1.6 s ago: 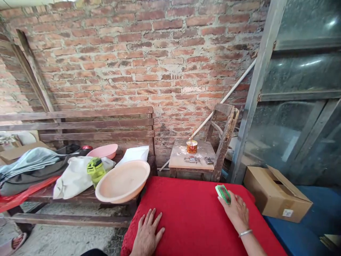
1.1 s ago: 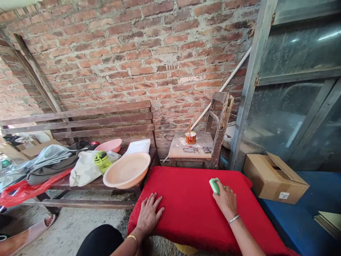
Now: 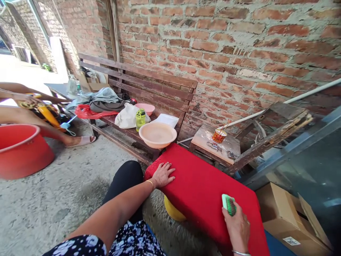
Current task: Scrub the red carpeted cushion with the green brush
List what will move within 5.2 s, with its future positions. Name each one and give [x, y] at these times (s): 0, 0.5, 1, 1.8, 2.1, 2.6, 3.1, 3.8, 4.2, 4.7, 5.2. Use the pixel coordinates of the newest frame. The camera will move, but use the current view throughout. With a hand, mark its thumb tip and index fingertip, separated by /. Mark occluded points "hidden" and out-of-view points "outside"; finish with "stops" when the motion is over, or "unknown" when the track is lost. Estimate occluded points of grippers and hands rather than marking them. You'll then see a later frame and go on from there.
green scrub brush: [229, 205] [234, 212] [214, 204] [250, 230] [217, 211] [253, 235] [247, 232] [184, 191] [201, 202] [168, 179] [166, 166]
left hand: [174, 177]/[175, 169] [174, 177]/[175, 169] [174, 177]/[174, 169] [174, 177]/[174, 169] [174, 177]/[174, 170] [174, 177]/[174, 170] [173, 177]/[174, 170] [175, 178]/[175, 170] [172, 172]/[173, 168] [155, 163]/[158, 163] [156, 163]/[158, 164]
right hand: [225, 205]/[233, 202] [231, 211]/[239, 209] [212, 207]/[217, 200] [245, 228]/[257, 230] [215, 215]/[222, 209] [248, 231]/[260, 234] [242, 232]/[252, 233] [184, 191]/[188, 186] [199, 199]/[207, 197] [168, 180]/[173, 176] [166, 167]/[171, 163]

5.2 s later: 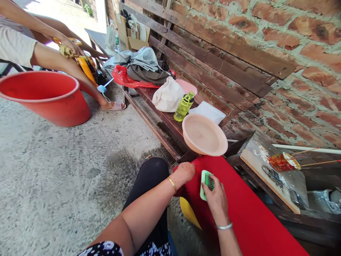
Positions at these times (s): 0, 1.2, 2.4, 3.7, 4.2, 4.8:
green scrub brush: [207, 184] [246, 222] [219, 162] outside [239, 196] outside
left hand: [191, 170]/[192, 169] [194, 177]/[193, 166] [191, 176]/[190, 166] [190, 174]/[187, 164] [188, 171]/[187, 163] [194, 166]/[190, 159]
right hand: [205, 182]/[209, 176] [243, 211]/[249, 212] [219, 166]/[220, 160] outside [240, 202]/[244, 196] outside

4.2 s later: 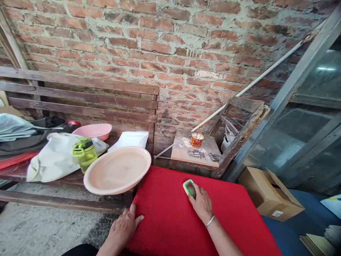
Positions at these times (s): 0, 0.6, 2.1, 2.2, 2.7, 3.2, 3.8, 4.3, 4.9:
green scrub brush: [190, 189] [237, 213] [263, 235] [246, 234] [191, 241] outside outside outside [260, 253]
left hand: [138, 215]/[134, 206] [138, 204]/[134, 198] [140, 201]/[134, 199] stops
right hand: [192, 195]/[193, 185] [237, 214]/[241, 208] [262, 236]/[265, 229] [245, 235]/[247, 226] [192, 249]/[194, 230] outside/[280, 251] outside/[288, 255] outside/[283, 253] outside/[262, 243]

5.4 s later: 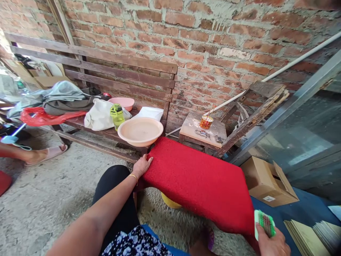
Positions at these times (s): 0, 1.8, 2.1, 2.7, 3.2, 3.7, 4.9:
green scrub brush: [264, 225] [208, 184] [159, 177] [153, 168] [158, 158] [163, 154] [207, 158]
left hand: [152, 157]/[148, 156] [153, 157]/[149, 155] [153, 157]/[149, 155] [143, 156]/[147, 157] [144, 156]/[148, 158] [145, 157]/[148, 158] [147, 158]/[149, 160]
right hand: [255, 215]/[266, 218] [204, 182]/[212, 179] [157, 178]/[166, 171] [150, 169]/[157, 162] [156, 159]/[163, 154] [160, 155]/[167, 151] [204, 156]/[210, 158]

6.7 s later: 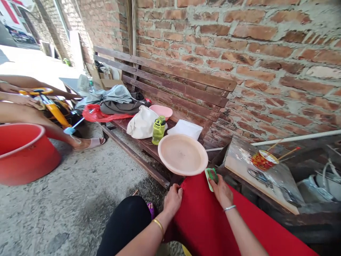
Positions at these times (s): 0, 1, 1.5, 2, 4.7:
green scrub brush: [212, 178] [213, 182] [206, 195] [199, 204] outside
right hand: [211, 178]/[216, 175] [209, 183]/[216, 182] [203, 195]/[210, 187] [196, 204]/[202, 193] outside

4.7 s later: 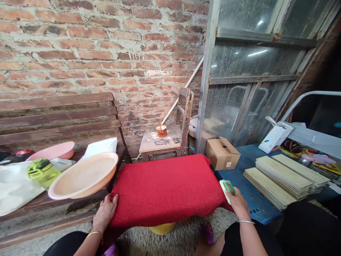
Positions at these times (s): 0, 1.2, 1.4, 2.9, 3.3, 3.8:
green scrub brush: [228, 189] [226, 183] [204, 183] [192, 179] [189, 181] [181, 186]
right hand: [228, 189]/[231, 186] [224, 182]/[228, 181] [206, 185]/[206, 177] [192, 180]/[197, 174] [189, 183]/[193, 175] [180, 190]/[184, 180]

